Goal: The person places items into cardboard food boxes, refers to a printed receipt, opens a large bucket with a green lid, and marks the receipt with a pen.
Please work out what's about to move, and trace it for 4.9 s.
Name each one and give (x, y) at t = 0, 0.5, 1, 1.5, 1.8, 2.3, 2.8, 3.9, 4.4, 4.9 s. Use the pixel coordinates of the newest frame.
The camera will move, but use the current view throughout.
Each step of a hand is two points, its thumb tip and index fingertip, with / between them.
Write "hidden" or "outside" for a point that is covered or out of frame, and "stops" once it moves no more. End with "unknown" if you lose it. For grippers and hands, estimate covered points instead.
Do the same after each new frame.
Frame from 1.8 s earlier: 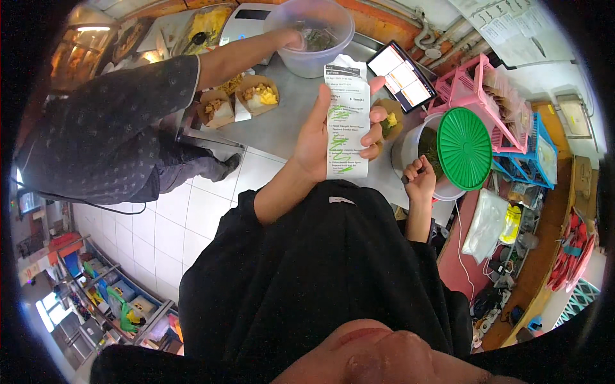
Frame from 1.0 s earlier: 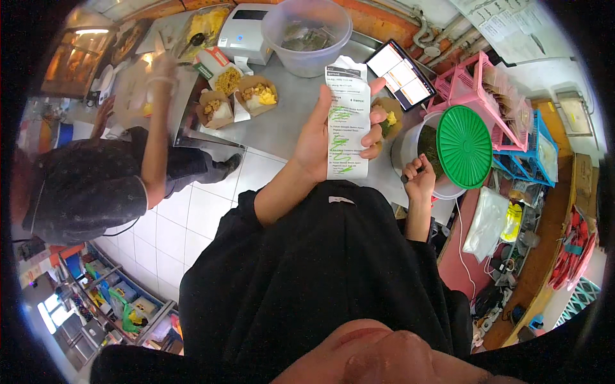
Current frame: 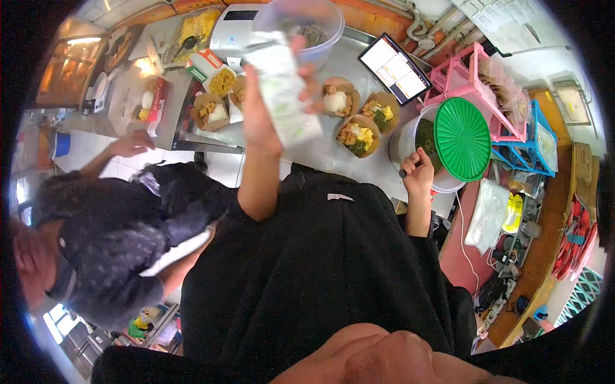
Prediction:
printed receipt with green marks: (283, 88) (188, 117) (299, 119) (318, 120) (315, 119) (325, 116) (226, 110) (252, 101) (267, 104) (292, 88)
cardboard box with rice and egg: (238, 91) (238, 91) (238, 91) (238, 91) (238, 91) (238, 91) (238, 91) (261, 92) (276, 84) (269, 82)
left hand: (246, 64)/(301, 41) (156, 114)/(179, 76) (291, 97)/(310, 97) (322, 102)/(329, 107) (322, 106)/(327, 108) (325, 124)/(322, 121) (231, 113)/(223, 112) (259, 102)/(249, 103) (279, 104)/(275, 104) (261, 66)/(308, 48)

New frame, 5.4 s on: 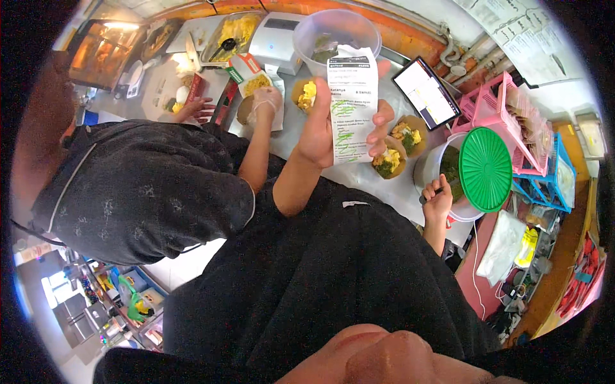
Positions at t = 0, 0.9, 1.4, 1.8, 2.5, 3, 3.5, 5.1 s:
printed receipt with green marks: (353, 106) (358, 145) (333, 151) (352, 158) (331, 138) (342, 136) (354, 137) (352, 138)
cardboard box with rice and chicken: (365, 126) (364, 128) (331, 140) (331, 139) (322, 134) stops
left hand: (313, 73)/(384, 64) (353, 151)/(352, 142) (336, 164)/(327, 155) (359, 167)/(355, 150) (342, 129)/(352, 129) (324, 109)/(367, 111) (334, 104)/(385, 110) (331, 105)/(383, 111)

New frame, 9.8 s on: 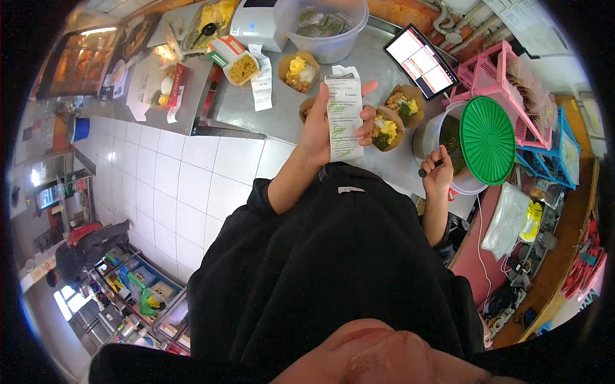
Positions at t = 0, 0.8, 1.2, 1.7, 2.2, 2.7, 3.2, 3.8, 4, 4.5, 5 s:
printed receipt with green marks: (345, 114) (345, 114) (343, 110) (362, 116) (388, 140) (401, 157) (412, 155) (421, 151) (420, 149) (418, 146) (415, 145)
left hand: (320, 79)/(377, 84) (320, 79)/(377, 84) (318, 75)/(375, 76) (332, 80)/(400, 83) (359, 101)/(424, 106) (381, 119)/(433, 121) (392, 117)/(442, 121) (406, 112)/(452, 118) (404, 109)/(451, 117) (397, 106)/(449, 115) (395, 106)/(446, 114)
right hand: (444, 147)/(440, 145) (443, 145)/(441, 145) (444, 146)/(440, 150) (443, 145)/(440, 142) (440, 145)/(438, 140) (441, 145)/(435, 138) stops

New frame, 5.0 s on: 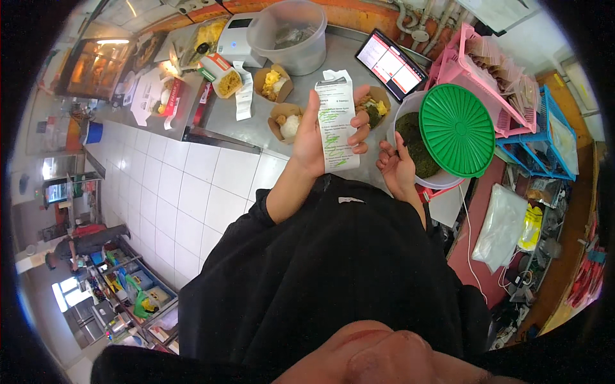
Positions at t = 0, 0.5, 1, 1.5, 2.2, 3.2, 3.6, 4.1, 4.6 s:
printed receipt with green marks: (337, 122) (336, 123) (337, 125) (309, 121) (231, 175) (236, 178) (223, 184) (215, 133) (231, 64)
cardboard box with egg and greens: (352, 131) (352, 131) (352, 131) (352, 131) (352, 131) (352, 131) (351, 128) (353, 74) (355, 63)
left hand: (309, 88)/(368, 88) (307, 90)/(368, 89) (307, 92)/(369, 91) (275, 94)/(333, 79) (195, 166)/(232, 126) (198, 167)/(240, 128) (189, 176)/(222, 139) (183, 126)/(221, 93) (203, 53)/(254, 34)
right hand: (403, 138)/(395, 130) (402, 138)/(395, 130) (403, 138)/(395, 131) (402, 137)/(395, 130) (404, 128)/(398, 133) (399, 136)/(385, 129) (349, 133)/(355, 137) (345, 78)/(332, 85) (364, 125)/(371, 116)

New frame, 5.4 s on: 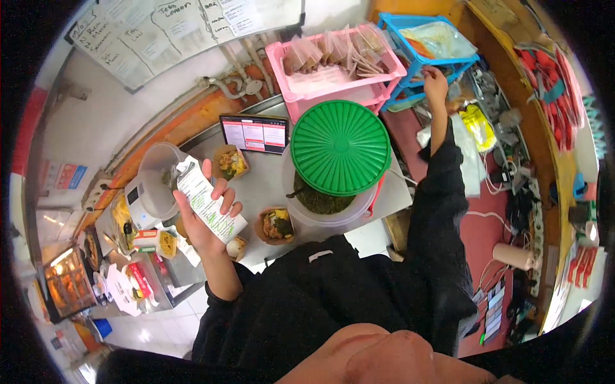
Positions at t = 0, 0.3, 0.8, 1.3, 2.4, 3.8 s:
printed receipt with green marks: (209, 201) (205, 225) (196, 240) (181, 250) (183, 260) (180, 289)
orange sauce packet: hidden hidden hidden (258, 143) (230, 163) (230, 163)
black pen: hidden hidden hidden hidden (431, 158) (221, 285)
left hand: (177, 189)/(208, 158) (169, 226)/(194, 190) (164, 241)/(184, 204) (150, 250)/(165, 214) (153, 257)/(175, 215) (150, 290)/(161, 254)
right hand: (428, 69)/(426, 69) (406, 65)/(414, 66) (424, 67)/(428, 69) (257, 157)/(262, 141) (453, 151)/(428, 150) (216, 296)/(210, 286)

